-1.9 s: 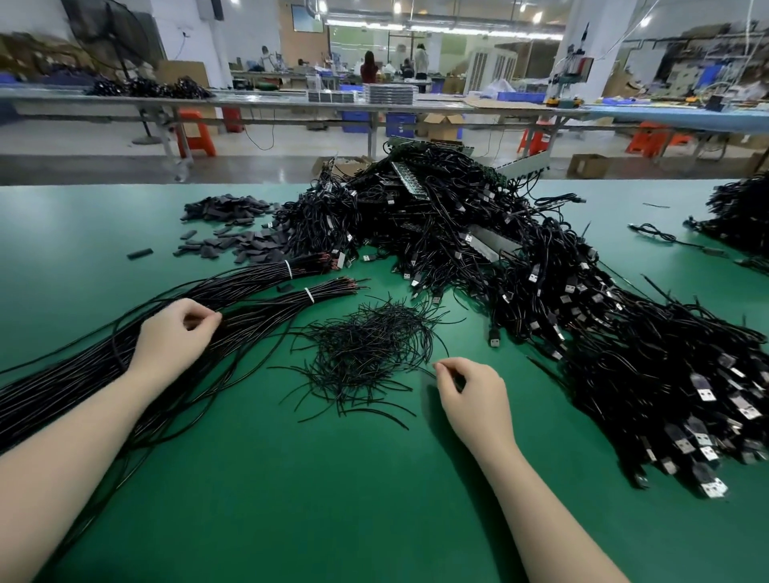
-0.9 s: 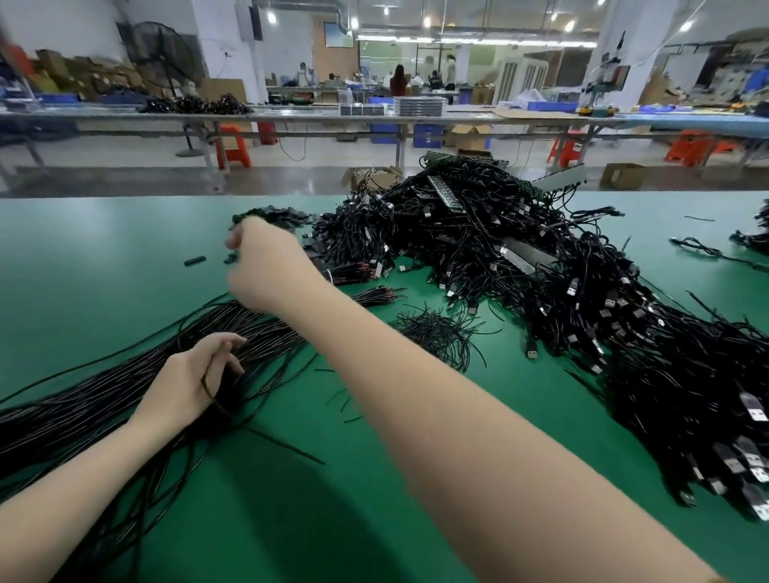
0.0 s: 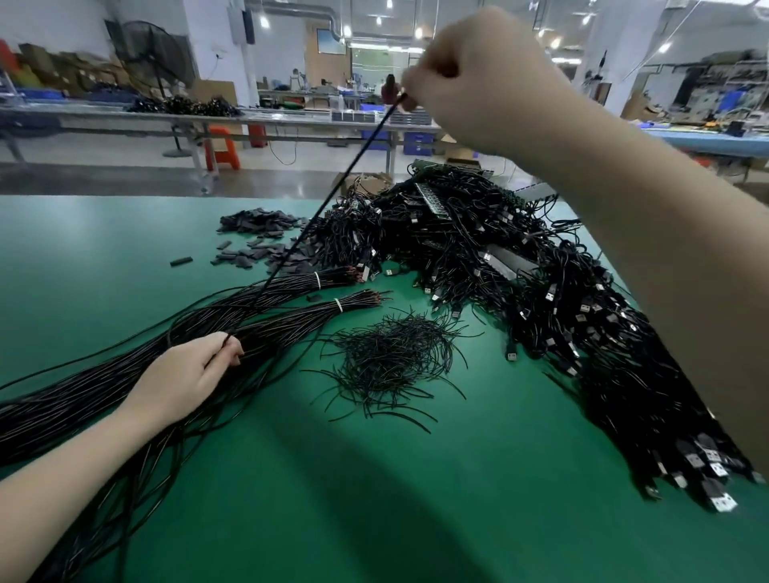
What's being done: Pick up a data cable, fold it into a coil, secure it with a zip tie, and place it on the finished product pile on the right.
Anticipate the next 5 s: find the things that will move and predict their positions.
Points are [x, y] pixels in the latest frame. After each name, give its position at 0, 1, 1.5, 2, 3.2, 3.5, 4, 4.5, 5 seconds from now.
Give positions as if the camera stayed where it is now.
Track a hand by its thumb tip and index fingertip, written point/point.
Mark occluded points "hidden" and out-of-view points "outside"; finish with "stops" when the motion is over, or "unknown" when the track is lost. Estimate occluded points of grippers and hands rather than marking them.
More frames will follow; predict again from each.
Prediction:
black USB data cable: [294, 244] [420, 291] [371, 312] [467, 431] [425, 379] [400, 362] [419, 296] [427, 320] [399, 295]
left hand: [234, 345]/[239, 358] [249, 363]/[279, 350] [242, 291]/[241, 300] [412, 246]/[417, 242] [398, 243]/[446, 255] [455, 317]/[469, 383] [410, 248]/[456, 263] [452, 310]/[454, 359] [406, 234]/[428, 259]
right hand: [410, 56]/[407, 93] [609, 102]/[605, 151] unknown

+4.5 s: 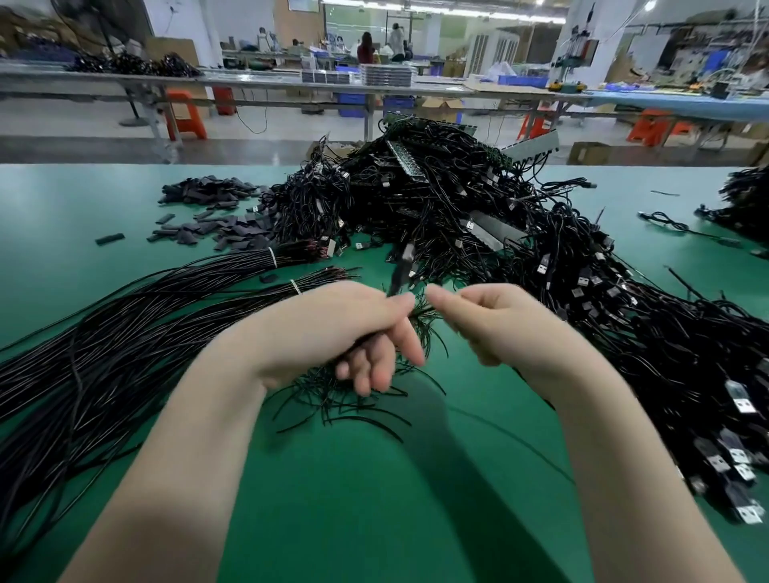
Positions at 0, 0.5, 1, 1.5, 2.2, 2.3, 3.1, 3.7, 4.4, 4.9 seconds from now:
black USB data cable: [390, 307] [345, 274] [377, 273] [354, 251] [405, 297] [408, 313] [428, 423] [427, 435] [384, 367] [367, 363]
left hand: [422, 292]/[424, 359] [348, 184]/[375, 217] [398, 234]/[428, 241] [339, 177]/[397, 185] [403, 237]/[418, 270] [411, 253]/[424, 286] [405, 430]/[444, 384] [420, 447]/[424, 422] [371, 372]/[376, 368] [359, 367]/[362, 375]
right hand: [419, 290]/[462, 332] [378, 343]/[406, 395] [413, 253]/[378, 277] [374, 310]/[369, 367] [376, 316]/[407, 331] [384, 330]/[433, 351] [423, 423]/[426, 447] [416, 431]/[444, 456] [388, 364]/[385, 375] [419, 379]/[438, 377]

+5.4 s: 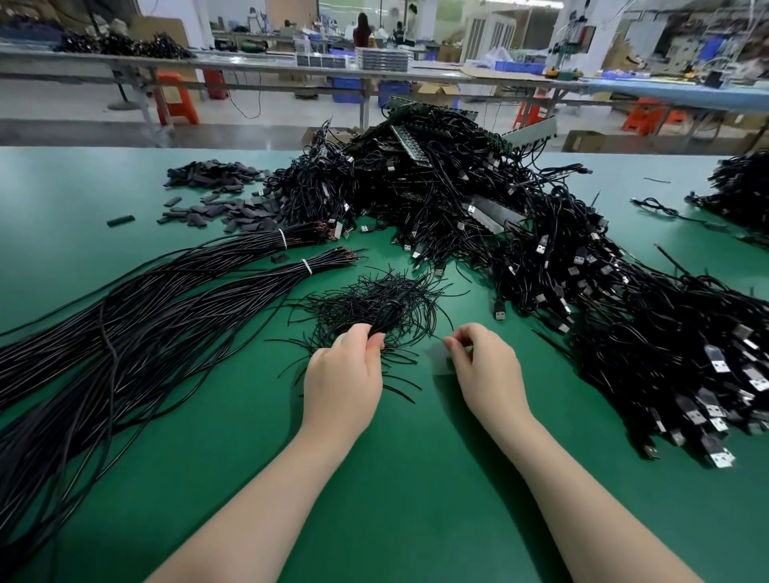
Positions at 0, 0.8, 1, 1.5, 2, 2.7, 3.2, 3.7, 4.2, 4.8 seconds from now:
black USB data cable: [376, 332] [384, 335] [385, 335] [395, 345] [404, 356] [406, 338] [389, 334] [398, 335] [406, 337] [403, 353]
thin black twist tie: [442, 339] [419, 343] [408, 346] [402, 349] [405, 353] [408, 349] [395, 345] [400, 347] [402, 348] [409, 348]
left hand: [374, 332]/[372, 345] [379, 332]/[376, 331] [381, 334]/[376, 334] [389, 343]/[384, 359] [404, 350]/[404, 346] [401, 337]/[415, 353] [383, 337]/[391, 328] [395, 338]/[402, 333] [394, 342]/[407, 321] [406, 343]/[417, 334]
right hand: [448, 334]/[452, 346] [430, 345]/[430, 341] [420, 345]/[421, 343] [411, 343]/[414, 341] [408, 345]/[410, 349] [408, 349]/[420, 351] [400, 346]/[401, 358] [398, 348]/[396, 354] [407, 350]/[403, 348] [412, 341]/[406, 349]

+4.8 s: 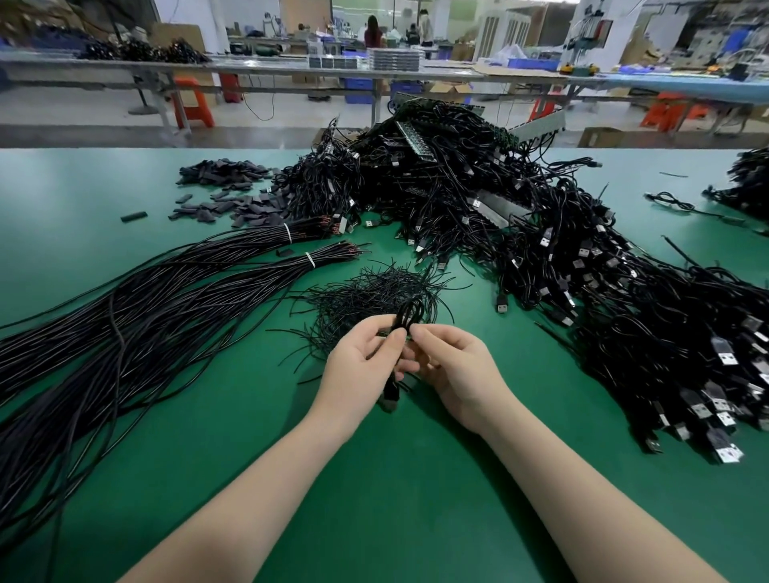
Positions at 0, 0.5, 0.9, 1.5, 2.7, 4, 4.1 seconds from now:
black USB data cable: [400, 343] [402, 356] [390, 351] [391, 350] [384, 351] [393, 352] [388, 345]
left hand: [404, 333]/[414, 324] [412, 355]/[421, 336] [406, 349]/[406, 337] [407, 347]/[406, 333] [397, 340]/[405, 335] [406, 348]/[410, 333] [399, 340]/[406, 327]
right hand: [409, 331]/[403, 339] [406, 345]/[414, 353] [400, 343]/[405, 351] [400, 334]/[411, 348] [411, 343]/[396, 336] [398, 345]/[405, 357] [403, 335]/[408, 346]

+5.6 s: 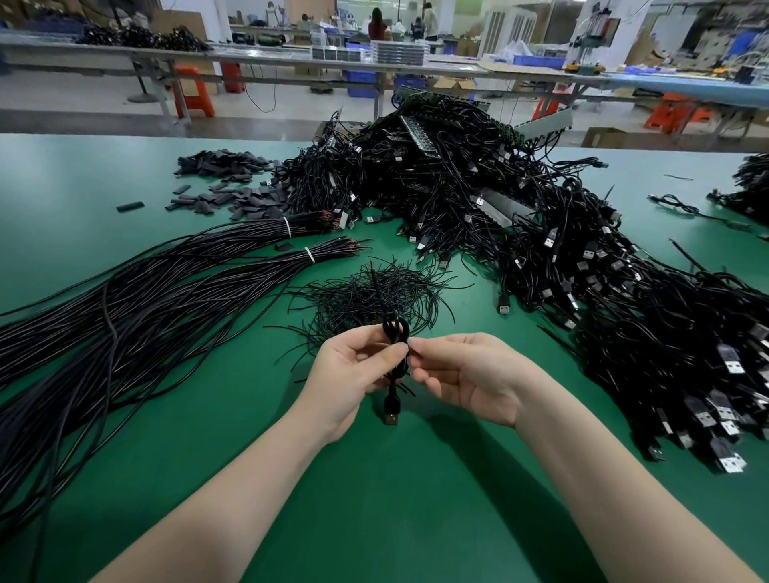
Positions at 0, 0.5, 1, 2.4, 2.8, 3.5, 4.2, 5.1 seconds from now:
black USB data cable: [396, 352] [381, 352] [388, 343] [397, 346] [395, 346] [385, 356] [395, 346] [477, 295]
thin black twist tie: [407, 346] [392, 342] [400, 338] [404, 346] [404, 345] [395, 339] [397, 347] [478, 293]
left hand: [405, 351]/[414, 332] [396, 338]/[399, 336] [392, 337]/[400, 317] [400, 350]/[407, 328] [398, 351]/[404, 328] [394, 332]/[397, 325] [394, 338]/[411, 330] [390, 326]/[395, 318]
right hand: [405, 346]/[408, 356] [418, 331]/[404, 335] [399, 335]/[401, 354] [401, 339]/[405, 354] [400, 341]/[403, 355] [414, 336]/[406, 335] [400, 344]/[420, 321] [476, 276]/[466, 279]

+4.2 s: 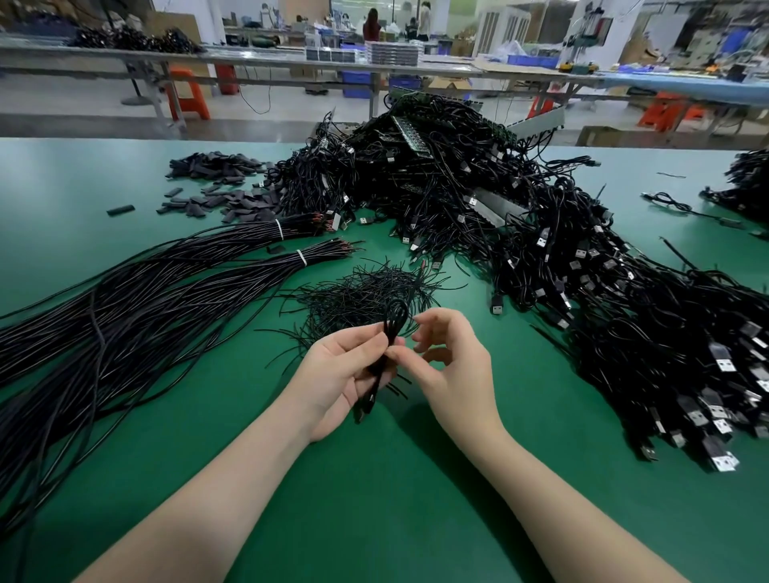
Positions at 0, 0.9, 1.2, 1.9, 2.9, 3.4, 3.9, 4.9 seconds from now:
black USB data cable: [386, 349] [467, 296] [762, 201] hidden hidden hidden hidden hidden
thin black twist tie: [388, 350] [468, 295] hidden hidden hidden hidden hidden hidden
black USB data cable: hidden hidden hidden hidden [231, 284] [303, 158] [399, 395] [412, 373]
left hand: [385, 340]/[402, 332] [380, 328]/[386, 320] [379, 334]/[394, 329] [246, 253]/[246, 244] [240, 288]/[239, 273] [171, 327]/[165, 351] [226, 253]/[255, 261] [381, 184]/[429, 216]
right hand: [391, 346]/[410, 323] [466, 277]/[456, 280] [721, 238]/[729, 237] [454, 338]/[462, 318] [282, 336]/[275, 250] outside [680, 342]/[663, 368] [368, 301]/[344, 330]

